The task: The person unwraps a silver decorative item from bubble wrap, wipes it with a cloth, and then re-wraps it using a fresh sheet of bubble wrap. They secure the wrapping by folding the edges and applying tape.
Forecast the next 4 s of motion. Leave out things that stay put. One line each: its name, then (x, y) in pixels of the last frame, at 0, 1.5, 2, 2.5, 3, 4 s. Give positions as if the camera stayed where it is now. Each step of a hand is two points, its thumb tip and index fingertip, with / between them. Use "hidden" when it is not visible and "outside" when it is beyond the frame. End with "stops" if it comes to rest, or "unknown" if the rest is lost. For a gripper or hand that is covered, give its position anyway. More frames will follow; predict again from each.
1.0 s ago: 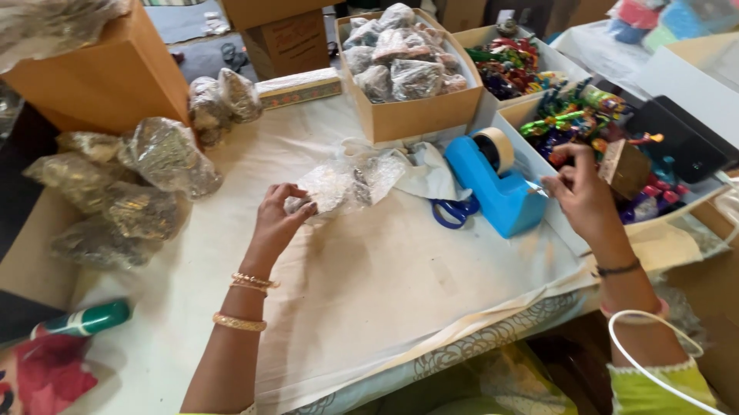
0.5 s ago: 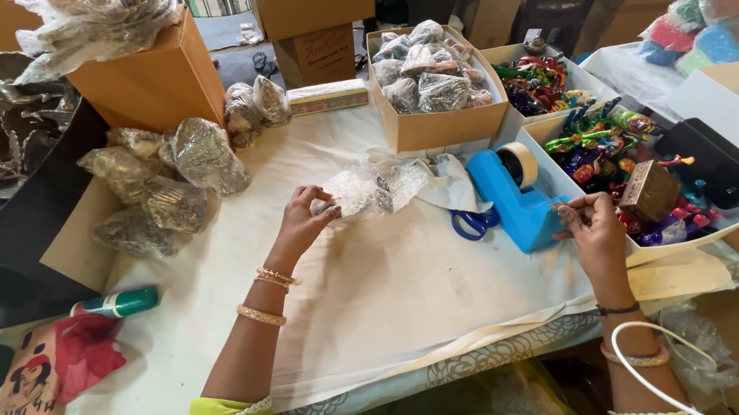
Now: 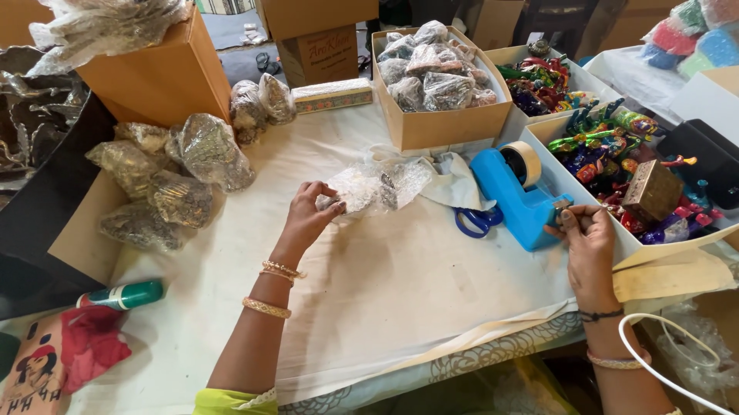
right hand: (567, 211)/(571, 211) (344, 201)/(347, 193) (345, 203)/(346, 195) (348, 202)/(348, 196) (352, 204)/(352, 195) (367, 213)/(358, 164)

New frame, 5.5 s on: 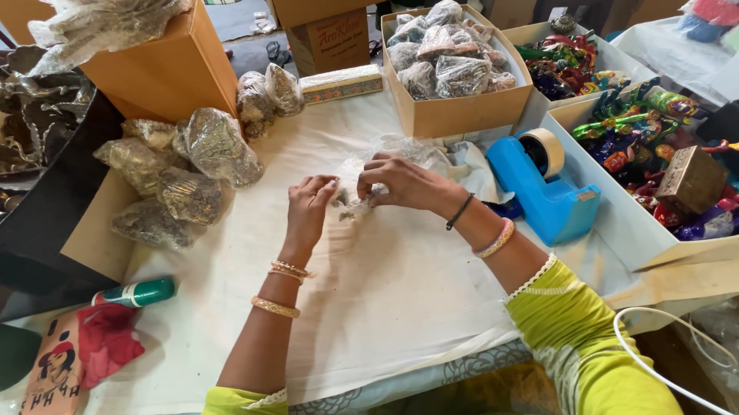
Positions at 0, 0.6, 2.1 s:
left hand: (331, 186)/(333, 180) (337, 194)/(341, 183) (350, 199)/(343, 183)

